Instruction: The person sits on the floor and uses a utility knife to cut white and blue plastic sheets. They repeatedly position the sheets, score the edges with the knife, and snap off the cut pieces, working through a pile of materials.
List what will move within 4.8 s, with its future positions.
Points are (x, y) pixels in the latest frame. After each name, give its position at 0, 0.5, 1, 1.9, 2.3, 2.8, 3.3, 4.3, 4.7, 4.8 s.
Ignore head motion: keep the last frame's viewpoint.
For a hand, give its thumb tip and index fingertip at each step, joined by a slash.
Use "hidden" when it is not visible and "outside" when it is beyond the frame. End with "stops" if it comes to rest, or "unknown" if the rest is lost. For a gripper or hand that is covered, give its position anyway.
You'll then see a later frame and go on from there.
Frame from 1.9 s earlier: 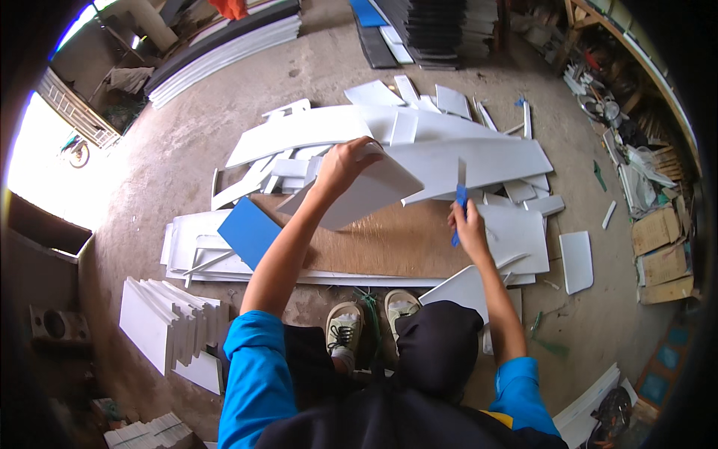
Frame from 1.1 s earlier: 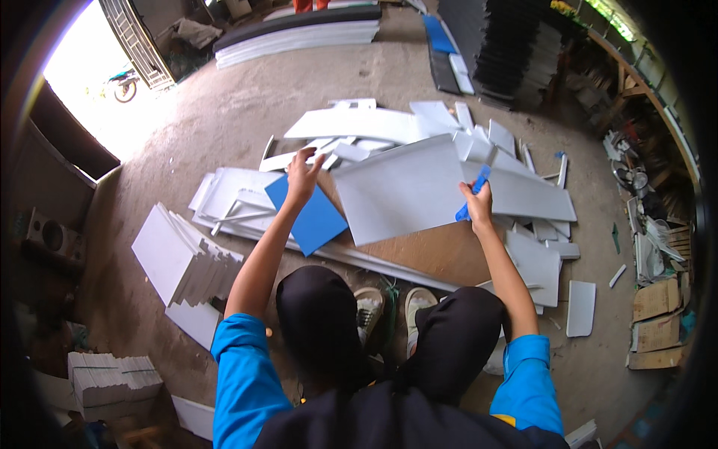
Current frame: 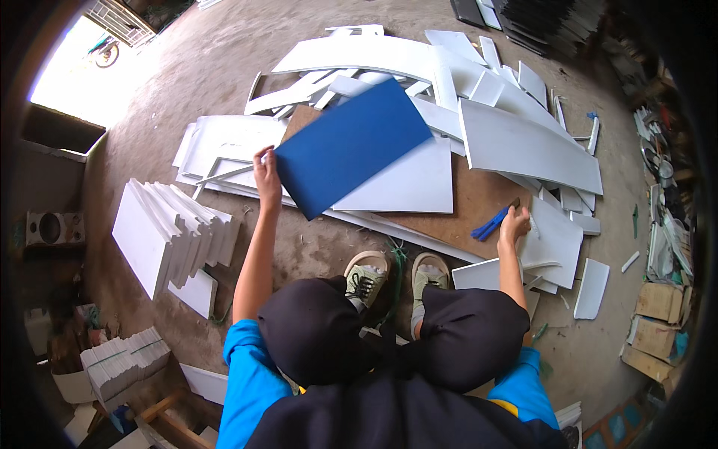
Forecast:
blue rectangular sheet: (350, 146) (395, 181) (392, 183) (394, 187) (398, 171) (400, 176) (407, 158) (410, 164) (400, 162) (402, 162)
white rectangular foam panel: (404, 183) (395, 143) (392, 144) (394, 147) (402, 146) (402, 161) (413, 119) (451, 169) stops
left hand: (271, 152)/(275, 148) (339, 151)/(333, 148) (339, 177)/(330, 165) (343, 181)/(334, 169) (336, 171)/(326, 150) (338, 176)/(332, 157) (340, 149)/(330, 126) (372, 153)/(364, 124) (366, 151)/(348, 119) (366, 152)/(348, 119)
right hand: (510, 204)/(520, 206) (458, 188)/(466, 175) (457, 185)/(464, 175) (453, 185)/(463, 177) (464, 182)/(469, 173) (459, 187)/(471, 172) (475, 167)/(481, 155) (462, 156)/(485, 124) (444, 160)/(461, 136) (445, 162)/(461, 138)

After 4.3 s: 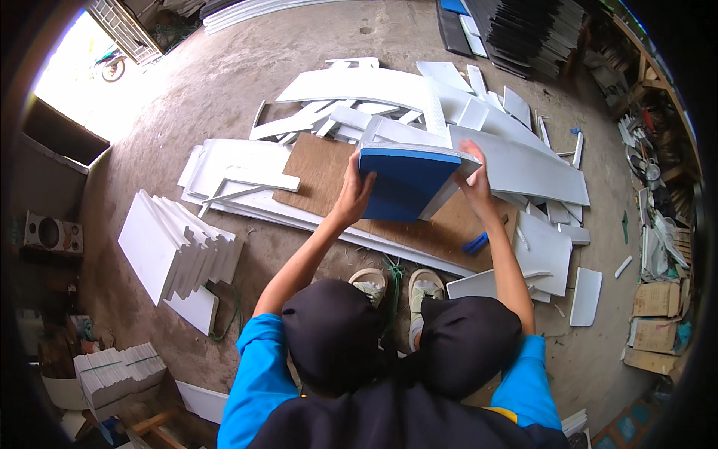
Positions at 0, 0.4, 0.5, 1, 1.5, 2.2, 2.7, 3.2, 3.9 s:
blue rectangular sheet: (404, 183) (395, 181) (396, 181) (397, 183) (396, 206) stops
white rectangular foam panel: (440, 185) (436, 184) (437, 184) (438, 185) (438, 213) (432, 198) (430, 193) (429, 193) (431, 199)
left hand: (371, 173)/(363, 148) (365, 172)/(350, 144) (366, 173)/(350, 143) (364, 178)/(346, 150) (372, 193)/(363, 170) (372, 199)/(365, 181) (375, 199)/(368, 180) (373, 196)/(368, 179) (364, 201)/(363, 188)
right hand: (449, 174)/(469, 145) (433, 179)/(448, 157) (434, 181)/(448, 159) (437, 178)/(459, 153) (442, 162)/(455, 156) (418, 204)/(430, 180) stops

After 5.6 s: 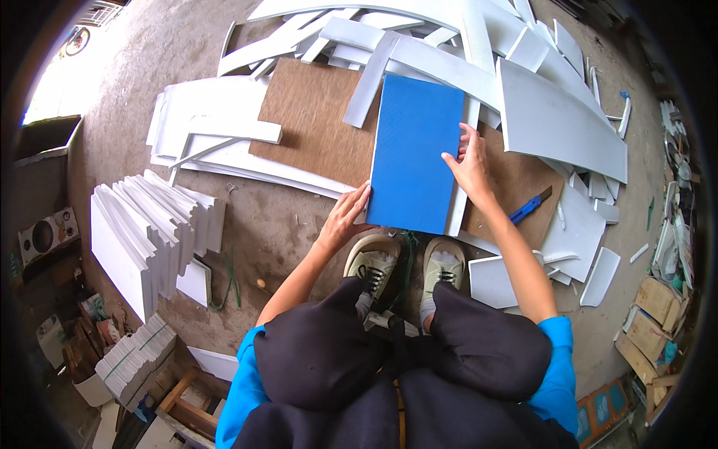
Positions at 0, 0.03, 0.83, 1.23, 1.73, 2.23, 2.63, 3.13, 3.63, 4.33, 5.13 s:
blue utility knife: (530, 207) (530, 207) (530, 207) (530, 207) (530, 207) (519, 202) (525, 203) (604, 219) (501, 204) (532, 218) (504, 151)
blue rectangular sheet: (415, 154) (415, 154) (417, 155) (416, 152) (417, 162) (425, 167) (426, 181) stops
white rectangular foam panel: (464, 168) (465, 168) (465, 162) (465, 158) (467, 170) (471, 170) (482, 205) stops
left hand: (373, 226)/(371, 186) (373, 226)/(371, 186) (399, 128)/(383, 95) (431, 107)/(424, 76) (429, 107)/(415, 84) (454, 157)/(460, 123) (487, 232)/(496, 182) (569, 184)/(544, 123) (501, 172)/(466, 168) (522, 167)/(504, 170) (420, 146)/(404, 105)
right hand: (445, 156)/(462, 125) (444, 156)/(462, 125) (449, 160)/(465, 128) (447, 159)/(465, 123) (446, 159)/(458, 123) (509, 196)/(537, 194) (525, 197)/(549, 192) (574, 232)/(654, 209) (519, 209)/(496, 173) (527, 213)/(501, 182) (496, 149)/(498, 144)

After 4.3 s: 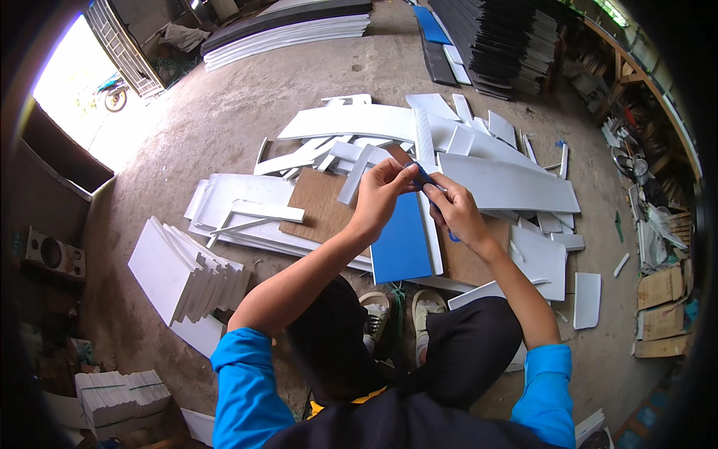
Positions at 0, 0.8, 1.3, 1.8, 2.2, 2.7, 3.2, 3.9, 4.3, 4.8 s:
blue utility knife: (424, 182) (447, 207) (422, 196) (417, 194) (416, 196) (433, 250) (417, 194) (430, 244) (443, 236) (423, 207)
white rectangular foam panel: (432, 239) (432, 239) (431, 238) (431, 238) (433, 238) (426, 219) (431, 237) (425, 217) stops
left hand: (415, 168)/(414, 176) (393, 214)/(382, 192) (406, 239)/(406, 198) (409, 242)/(405, 199) stops
right hand: (427, 187)/(419, 187) (443, 207)/(446, 207) (419, 205)/(427, 197) (415, 198)/(423, 200) (417, 202)/(419, 202) (433, 251)/(437, 253) (415, 197)/(420, 197) (425, 237)/(427, 241) (440, 234)/(442, 237) (414, 192)/(418, 192)

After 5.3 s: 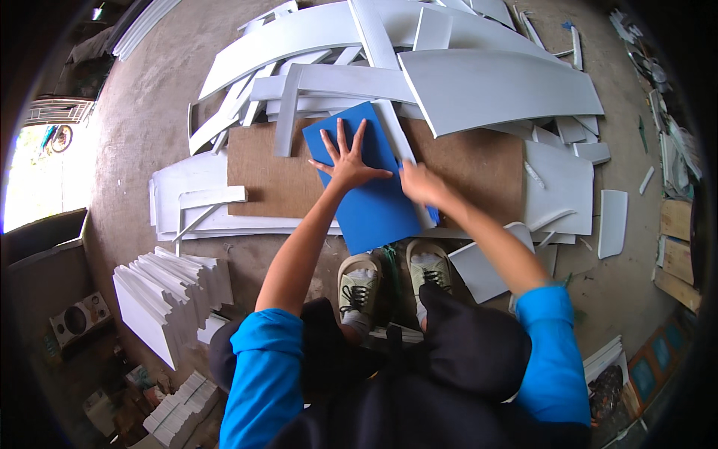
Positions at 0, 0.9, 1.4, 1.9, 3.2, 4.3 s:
blue utility knife: (418, 191) (395, 133) (424, 190) (425, 166) (440, 235) (438, 210)
blue rectangular sheet: (363, 178) (364, 178) (364, 177) (365, 177) (368, 176) (358, 156)
right hand: (402, 173)/(408, 176) (382, 116)/(388, 113) (406, 176)/(414, 179) (410, 154)/(420, 154) (421, 213)/(429, 218) (422, 192)/(424, 193)

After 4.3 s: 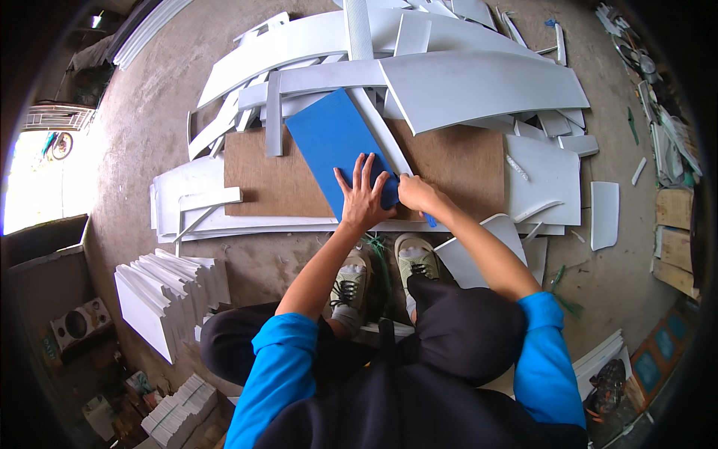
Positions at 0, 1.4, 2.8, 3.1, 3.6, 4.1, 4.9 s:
blue utility knife: (423, 205) (373, 115) (421, 212) (417, 211) (424, 223) (409, 145) (419, 107)
blue rectangular sheet: (344, 156) (345, 153) (343, 154) (346, 154) (344, 152) (346, 157) (325, 130)
white rectangular foam panel: (381, 138) (393, 156) (386, 139) (388, 141) (386, 138) (388, 142) (379, 96)
left hand: (391, 211)/(387, 174) (379, 190)/(375, 162) (386, 186)/(375, 163) (385, 186)/(374, 163) (383, 186)/(373, 162) (331, 178)/(308, 180) (293, 139)/(316, 142)
right hand: (406, 189)/(409, 190) (370, 116)/(379, 115) (408, 197)/(415, 195) (413, 211)/(420, 209) (418, 216)/(425, 212) (402, 152)/(413, 150) (395, 115)/(401, 115)

